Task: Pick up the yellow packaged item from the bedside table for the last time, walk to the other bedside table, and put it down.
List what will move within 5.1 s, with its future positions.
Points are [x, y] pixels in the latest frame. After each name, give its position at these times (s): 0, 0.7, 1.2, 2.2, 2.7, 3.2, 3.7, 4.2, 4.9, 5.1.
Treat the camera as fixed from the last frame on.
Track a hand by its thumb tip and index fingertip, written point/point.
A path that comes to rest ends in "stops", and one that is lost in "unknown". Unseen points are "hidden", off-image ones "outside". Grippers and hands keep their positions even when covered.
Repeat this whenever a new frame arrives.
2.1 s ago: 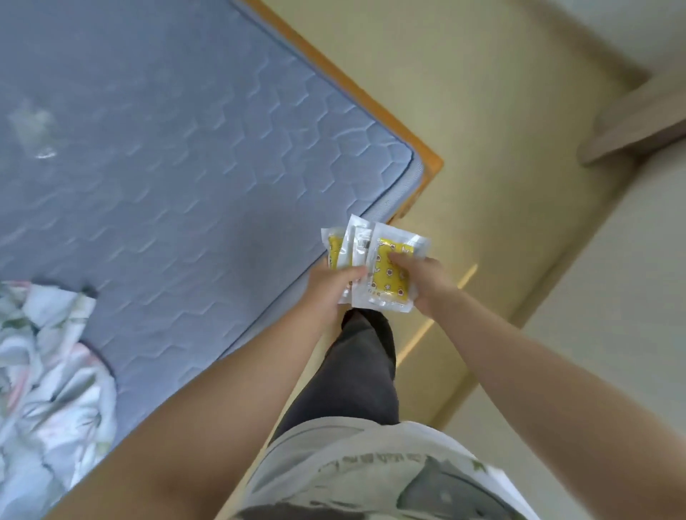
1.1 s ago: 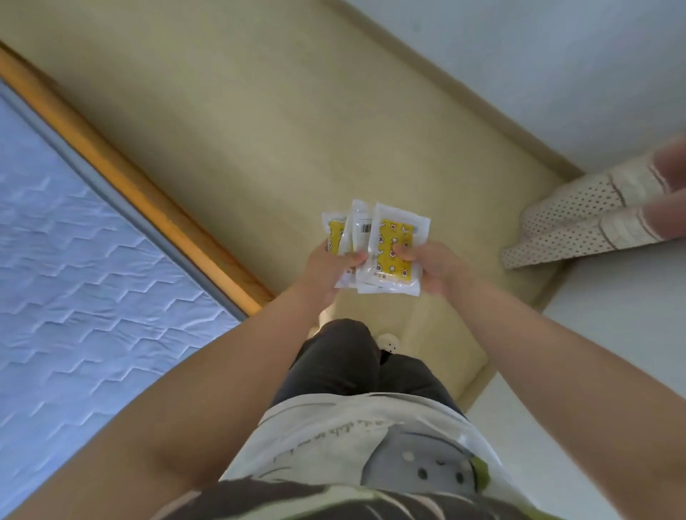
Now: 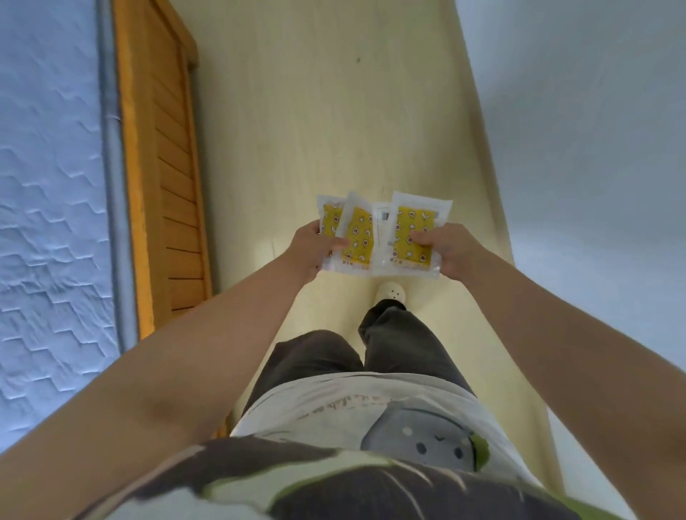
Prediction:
bunch of yellow packets: [348, 233] [239, 23] outside outside outside outside outside outside outside outside
bunch of yellow packets: [414, 236] [292, 17] outside outside outside outside outside outside outside outside
left hand: [350, 246]/[346, 228] [248, 30]/[237, 24] outside outside outside outside outside outside outside outside
right hand: [405, 241]/[406, 232] outside outside outside outside outside outside outside outside outside

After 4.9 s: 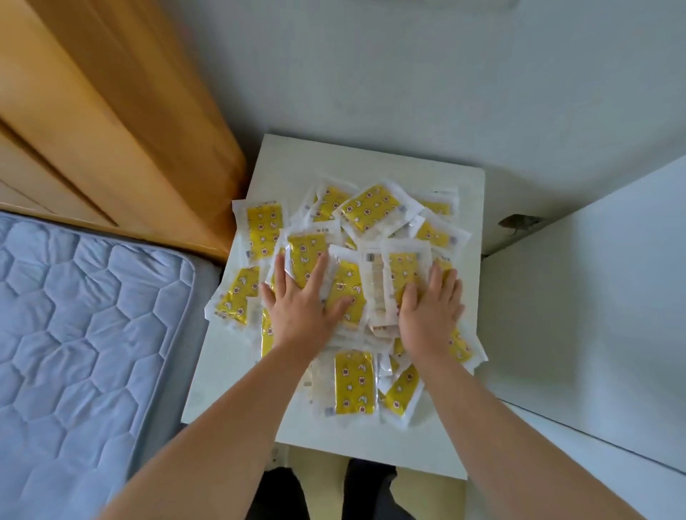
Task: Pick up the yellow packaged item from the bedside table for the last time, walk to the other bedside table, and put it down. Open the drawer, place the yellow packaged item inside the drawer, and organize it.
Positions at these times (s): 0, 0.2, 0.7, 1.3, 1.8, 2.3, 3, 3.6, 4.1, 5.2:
bunch of yellow packets: [403, 277] [388, 273] [422, 269] [457, 275] stops
white drawer: [337, 385] [337, 385] [337, 385] [337, 385] [337, 385] [345, 365] [323, 451] [312, 498] [309, 508] [334, 429]
left hand: [351, 291]/[322, 248] [349, 290]/[312, 243] [324, 314]/[290, 265] [279, 500]/[296, 452] [308, 457]/[329, 431] [309, 433]/[312, 413] outside outside outside [358, 400]/[336, 356]
right hand: [414, 282]/[439, 262] [400, 276]/[428, 250] [419, 300]/[446, 271] [346, 493]/[353, 454] [368, 457]/[368, 431] [371, 444]/[369, 422] outside outside outside [440, 411]/[455, 385]

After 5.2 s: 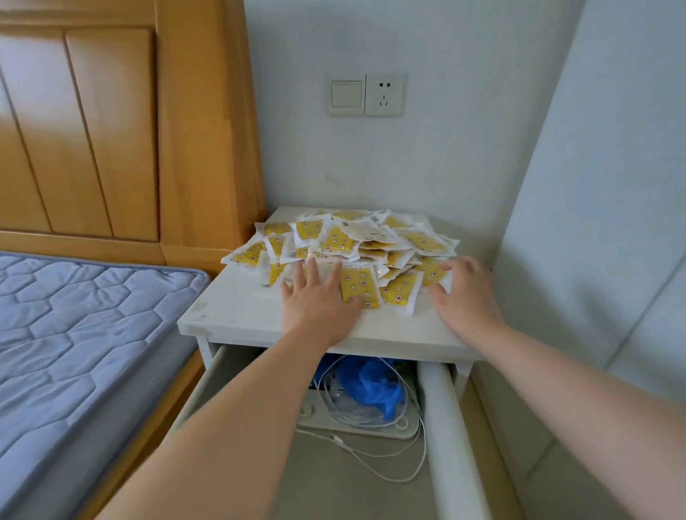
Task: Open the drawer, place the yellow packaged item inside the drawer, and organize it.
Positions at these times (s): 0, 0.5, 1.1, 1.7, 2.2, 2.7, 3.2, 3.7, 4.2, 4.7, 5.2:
bunch of yellow packets: [422, 240] [421, 240] [414, 233] [414, 245] [388, 260] [430, 245] [424, 263] [423, 262] [392, 395] outside outside
small stack of yellow packets: [357, 286] [357, 286] [357, 286] [357, 286] [357, 286] [357, 286] [354, 287] [330, 299] [292, 393] [230, 434] [239, 436]
left hand: [361, 285]/[338, 252] [361, 287]/[338, 256] [363, 287]/[339, 255] [361, 282]/[337, 240] [361, 277]/[332, 236] [350, 275]/[312, 243] [350, 281]/[317, 251] [321, 295]/[284, 265] [281, 410]/[283, 401] [210, 437]/[206, 429] [209, 428]/[211, 414]
right hand: [435, 281]/[440, 264] [432, 245]/[446, 258] [414, 254]/[427, 247] [421, 257]/[426, 245] [411, 267]/[408, 255] [413, 242]/[423, 243] [415, 265]/[418, 262] [416, 265]/[422, 265] [371, 391]/[377, 385] outside outside

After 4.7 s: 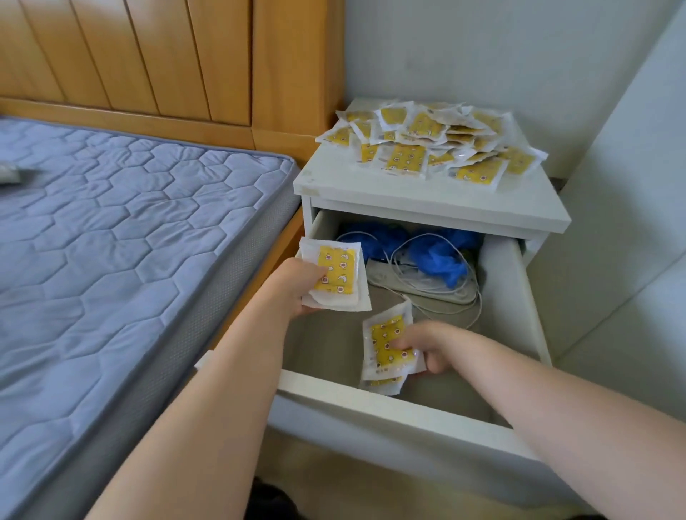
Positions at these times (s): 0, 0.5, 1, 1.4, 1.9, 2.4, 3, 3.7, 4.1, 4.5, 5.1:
bunch of yellow packets: [390, 344] [319, 363] [319, 363] [321, 366] [322, 385] [315, 382] stops
small stack of yellow packets: [336, 271] [341, 274] [379, 311] [392, 367] [408, 397] [387, 394] [383, 389] [377, 388] [374, 391] [372, 383] [372, 383]
left hand: [325, 268]/[318, 266] [323, 262]/[320, 257] [371, 302]/[369, 296] [344, 349]/[334, 337] [369, 384]/[363, 343] [353, 376]/[340, 359] [331, 374]/[331, 355] [363, 364]/[356, 359] [362, 363]/[354, 361] [359, 358]/[365, 341] [412, 212]/[423, 193]
right hand: [388, 348]/[387, 349] [370, 346]/[373, 362] [389, 294]/[384, 287] [400, 346]/[406, 341] [418, 379]/[423, 368] [393, 372]/[404, 370] [390, 377]/[386, 368] [389, 360]/[393, 357] [390, 359]/[392, 363] [391, 352]/[394, 356] [484, 235]/[469, 238]

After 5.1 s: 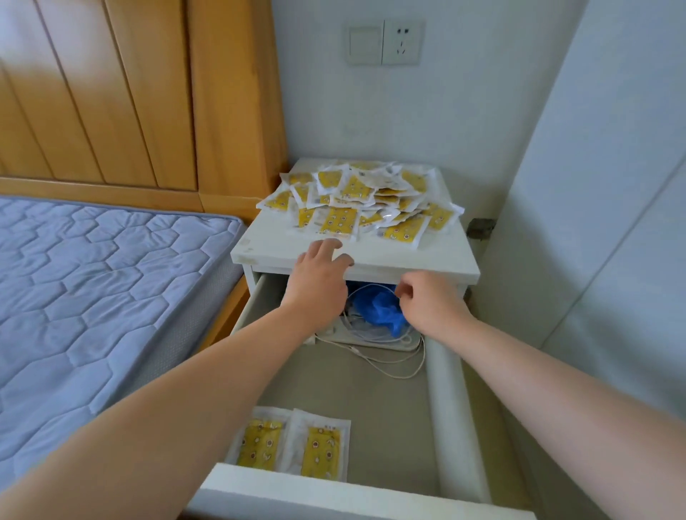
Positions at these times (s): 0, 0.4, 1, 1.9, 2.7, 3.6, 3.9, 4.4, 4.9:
yellow packet: [438, 215] [438, 215] [438, 206] [462, 201] [417, 227] [421, 221] stops
yellow packet: [405, 229] [405, 229] [405, 229] [405, 229] [396, 255] [416, 230] [413, 229] stops
small stack of yellow packets: [339, 221] [339, 221] [339, 221] [339, 221] [349, 221] [358, 236] [345, 239] [334, 237] [327, 243]
left hand: [341, 274]/[351, 255] [357, 235]/[349, 205] [357, 235]/[353, 210] [363, 235]/[355, 213] [357, 230]/[354, 215] [354, 227]/[324, 203] [333, 233]/[327, 219] [343, 234]/[308, 210] [326, 208]/[311, 216]
right hand: [407, 291]/[395, 294] [429, 238]/[438, 221] [439, 211]/[448, 219] [479, 211]/[484, 207] [379, 272]/[399, 235] [432, 241]/[425, 211] stops

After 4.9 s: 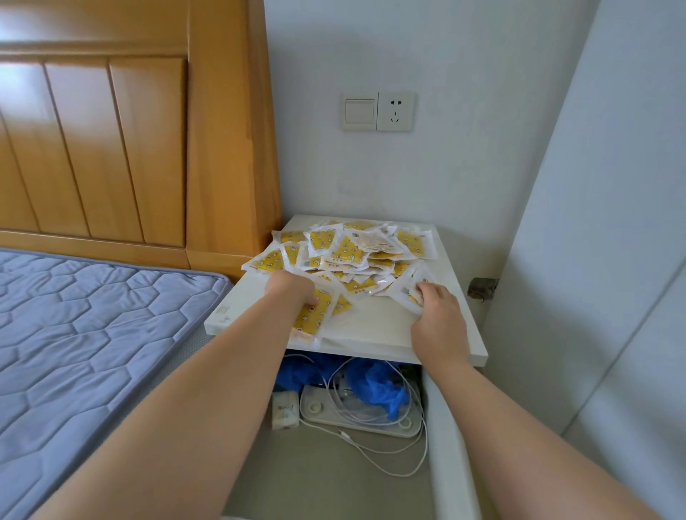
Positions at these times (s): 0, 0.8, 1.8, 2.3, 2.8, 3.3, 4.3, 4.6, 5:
yellow packet: [413, 288] [351, 427] outside outside outside outside outside stops
yellow packet: [407, 297] [335, 462] outside outside outside outside hidden hidden hidden
small stack of yellow packets: [315, 310] [280, 439] [284, 429] [284, 433] [284, 429] [283, 431] [286, 440] [303, 491] [331, 483]
left hand: [314, 275]/[298, 282] [288, 422]/[280, 419] [292, 412]/[286, 408] [291, 414]/[286, 407] [291, 412]/[285, 405] [290, 415]/[284, 406] [297, 420]/[288, 407] [324, 484]/[322, 456] [329, 480]/[327, 468]
right hand: [430, 314]/[420, 281] [374, 424]/[360, 388] outside outside outside outside outside/[352, 499] [355, 434]/[352, 418] [362, 442]/[359, 448]

